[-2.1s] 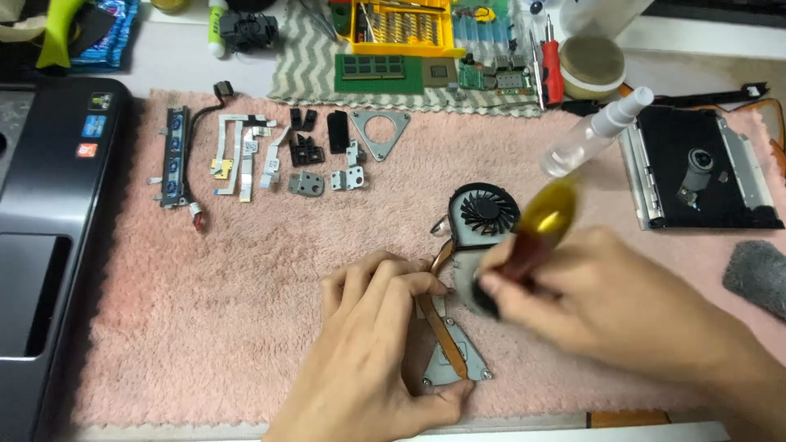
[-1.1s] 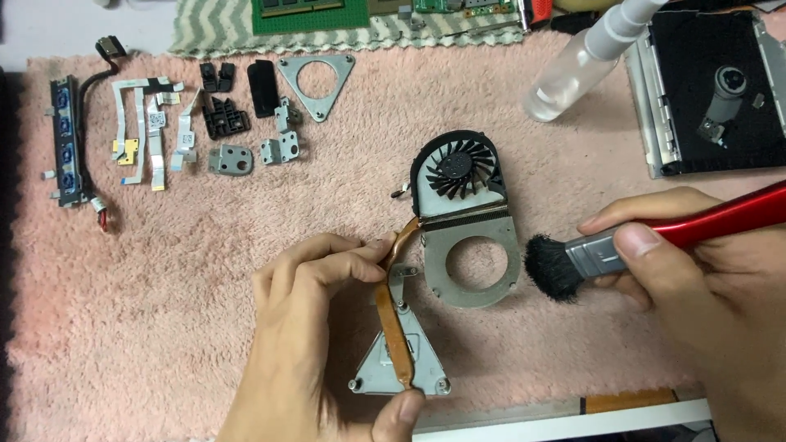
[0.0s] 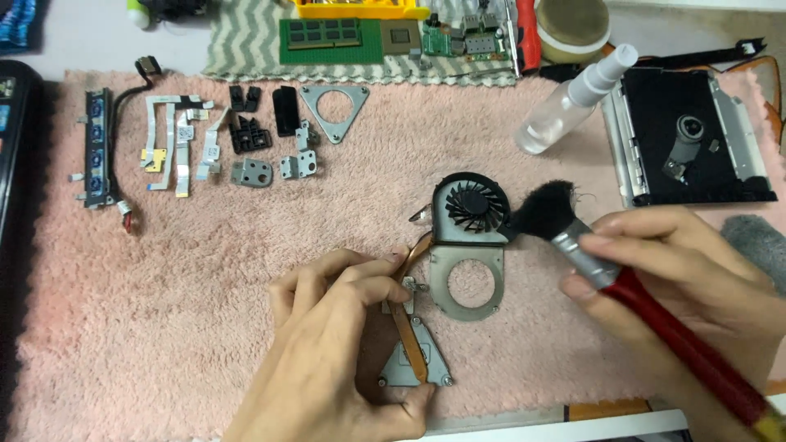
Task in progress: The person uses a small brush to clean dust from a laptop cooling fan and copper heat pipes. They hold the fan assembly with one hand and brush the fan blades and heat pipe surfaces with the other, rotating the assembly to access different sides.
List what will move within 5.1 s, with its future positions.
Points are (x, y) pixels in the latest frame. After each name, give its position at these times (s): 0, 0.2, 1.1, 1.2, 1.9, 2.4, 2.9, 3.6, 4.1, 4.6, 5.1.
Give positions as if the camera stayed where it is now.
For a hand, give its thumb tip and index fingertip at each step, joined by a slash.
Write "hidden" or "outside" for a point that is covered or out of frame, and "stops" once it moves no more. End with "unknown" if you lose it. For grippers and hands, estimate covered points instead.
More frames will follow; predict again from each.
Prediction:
red and yellow paintbrush: (651, 313) (650, 290) (490, 222) (501, 224) (503, 233) (482, 234) (489, 236) (504, 262) (537, 307) (503, 323) (531, 310)
laptop cooling fan with copper heat pipe: (447, 260) (447, 257) (431, 264) (430, 265) (427, 246) (420, 248) (433, 258) (423, 254) (437, 256) stops
left hand: (427, 403)/(399, 300) (424, 403)/(399, 300) (404, 353)/(395, 296) (420, 380)/(395, 298) (414, 321)/(410, 300) (396, 312)/(417, 307) (493, 352)/(419, 315) (505, 377)/(420, 264) (507, 364)/(425, 260) (404, 291)/(431, 262) (511, 349)/(426, 257)
right hand: (559, 278)/(577, 238) (557, 285)/(555, 238) (452, 255)/(453, 253) (470, 243)/(482, 246) (452, 261)/(448, 251) (434, 265)/(422, 277) (454, 250)/(446, 252) (443, 282)/(448, 279) (478, 316)/(461, 311) (451, 331)/(450, 352) (491, 328)/(495, 341)

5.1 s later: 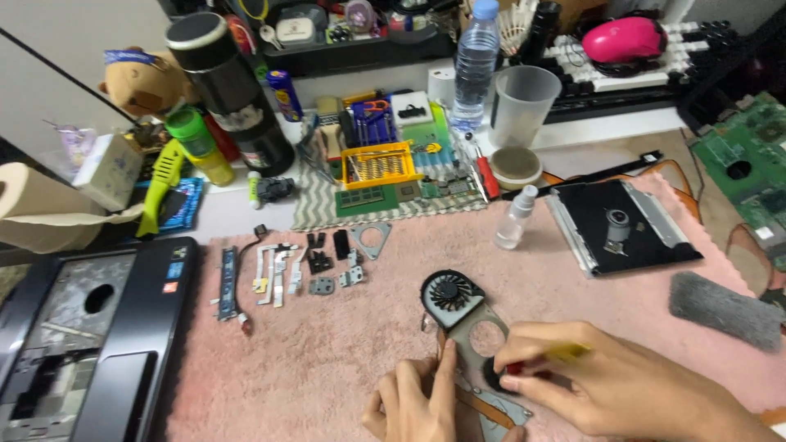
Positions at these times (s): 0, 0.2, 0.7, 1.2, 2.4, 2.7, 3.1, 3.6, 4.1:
red and yellow paintbrush: (531, 363) (548, 334) (523, 298) (622, 305) (442, 311) (436, 308) (455, 306) (616, 289) (653, 299)
laptop cooling fan with copper heat pipe: (459, 331) (461, 332) (464, 334) (461, 332) (461, 290) (462, 284) (440, 299) (465, 335) (461, 340)
left hand: (526, 398)/(453, 338) (529, 415)/(451, 339) (533, 432)/(451, 337) (536, 432)/(422, 325) (514, 436)/(402, 325) (528, 431)/(399, 327) (521, 428)/(404, 327) (378, 339)/(469, 291) (446, 305)/(472, 303)
right hand: (504, 380)/(512, 393) (507, 347)/(498, 348) (497, 329)/(490, 332) (541, 335)/(529, 321) (429, 333)/(444, 342) (433, 329)/(427, 327) (427, 346)/(448, 373) (557, 321)/(546, 318) (584, 327)/(575, 329)

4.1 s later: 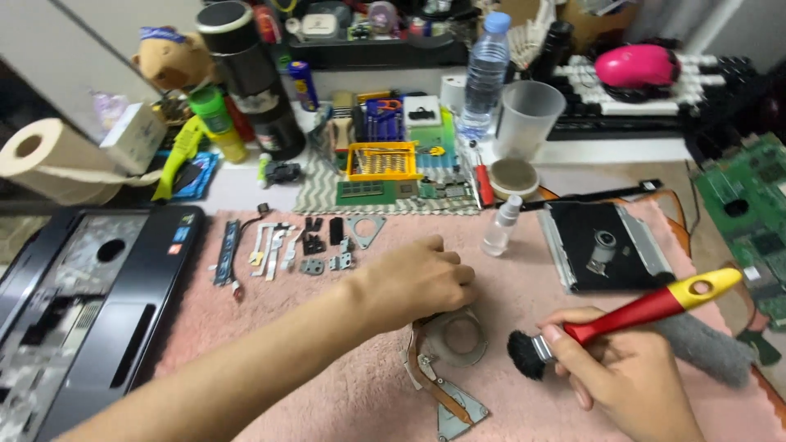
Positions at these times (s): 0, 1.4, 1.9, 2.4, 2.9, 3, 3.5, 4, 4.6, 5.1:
red and yellow paintbrush: (620, 318) (540, 330) (450, 347) (432, 353) (416, 332) (412, 330) (431, 326) (500, 302) (441, 324) (464, 371)
laptop cooling fan with copper heat pipe: (435, 334) (398, 352) (398, 350) (393, 348) (391, 349) (390, 349) (396, 350) (399, 354) stops
left hand: (426, 299)/(451, 301) (398, 384)/(377, 310) (398, 386)/(377, 317) (395, 389)/(377, 318) (396, 390)/(381, 317) (397, 390)/(385, 315) (399, 391)/(379, 314) (401, 393)/(380, 318) stops
right hand: (551, 336)/(544, 337) (482, 364)/(474, 329) (417, 364)/(419, 357) (401, 376)/(409, 372) (395, 360)/(413, 379) (392, 358)/(414, 376) (406, 360)/(418, 373) (463, 348)/(465, 339) (444, 360)/(442, 347) (447, 377)/(417, 376)

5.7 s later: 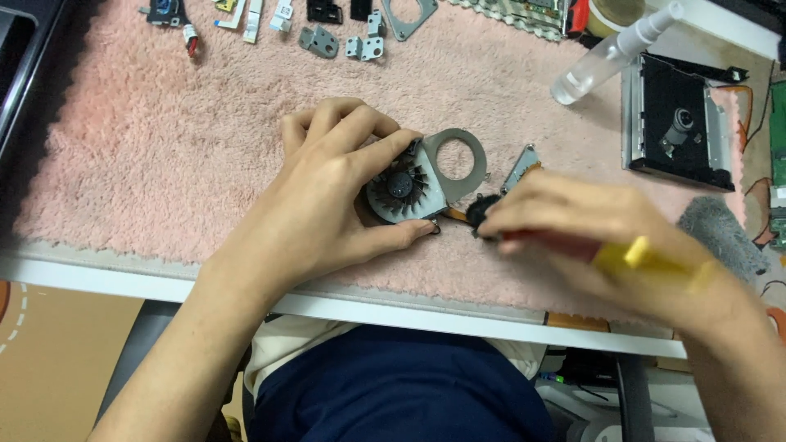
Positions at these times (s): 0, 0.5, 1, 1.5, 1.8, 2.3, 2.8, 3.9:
red and yellow paintbrush: (577, 247) (659, 254) (690, 282) (621, 289) (600, 307) (607, 301) (635, 281) (600, 293)
laptop cooling fan with copper heat pipe: (436, 188) (443, 187) (457, 171) (456, 174) (459, 175) stops
left hand: (429, 238)/(418, 139) (462, 247)/(416, 120) (476, 201)/(431, 119) (470, 205)/(439, 136) (472, 203)/(445, 140) (472, 204)/(444, 140) (481, 217)/(464, 106) (478, 211)/(473, 90)
right hand: (503, 258)/(485, 237) (559, 224)/(548, 197) (599, 231)/(621, 218) (536, 237)/(553, 210) (512, 252)/(524, 229) (524, 246)/(543, 225) (544, 232)/(564, 206) (510, 252)/(520, 239)

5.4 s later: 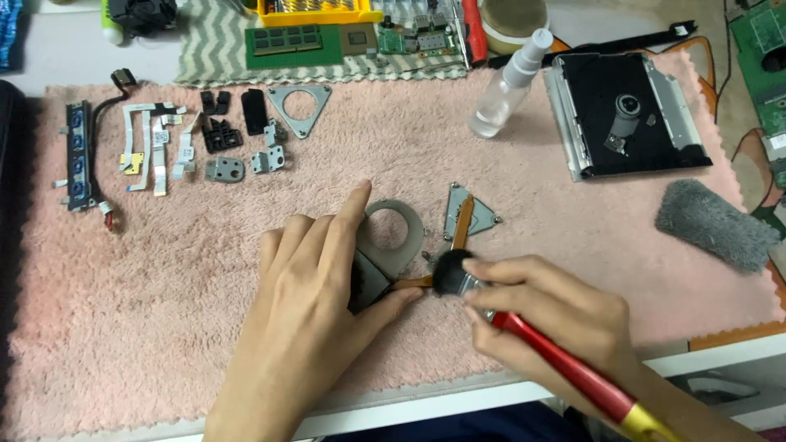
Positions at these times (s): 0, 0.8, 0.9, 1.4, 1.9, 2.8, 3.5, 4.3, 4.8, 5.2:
red and yellow paintbrush: (559, 359) (514, 351) (524, 331) (594, 260) (602, 226) (410, 163) (391, 204) (386, 235) (435, 197) (435, 192)
laptop cooling fan with copper heat pipe: (388, 270) (387, 273) (388, 272) (385, 275) (343, 289) (345, 291) (332, 291) (340, 290) stops
left hand: (416, 294)/(368, 178) (419, 293)/(366, 185) (420, 296)/(370, 184) (419, 296)/(366, 182) (372, 325)/(335, 186) (386, 323)/(333, 194) (380, 319)/(292, 189) (386, 321)/(295, 185) (385, 326)/(300, 191) (386, 325)/(302, 188)
right hand: (467, 302)/(471, 302) (457, 313)/(456, 293) (463, 296)/(461, 266) (505, 247)/(480, 224) (503, 245)/(489, 203) (418, 218)/(412, 174) (400, 265)/(398, 235) (394, 275)/(387, 241) (427, 241)/(445, 218) (431, 240)/(435, 205)

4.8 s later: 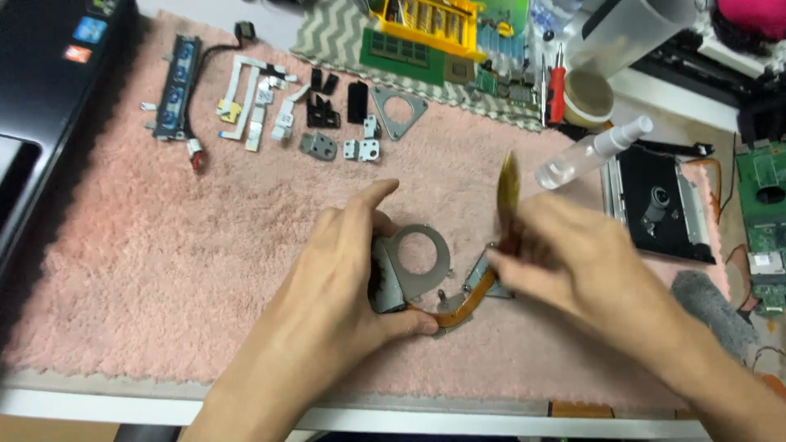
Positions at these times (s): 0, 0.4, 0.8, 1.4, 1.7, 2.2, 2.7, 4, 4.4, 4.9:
red and yellow paintbrush: (507, 227) (509, 223) (479, 196) (484, 230) (489, 251) (559, 197) (595, 207) (482, 201) (448, 216) (454, 220)
right hand: (492, 265)/(507, 248) (497, 265)/(501, 234) (476, 253)/(480, 215) (474, 264)/(491, 244) (467, 286)/(472, 271) (503, 241)/(519, 222) (514, 244)/(527, 232) (482, 271)/(494, 258) (470, 290)/(467, 267) (480, 296)/(480, 280)

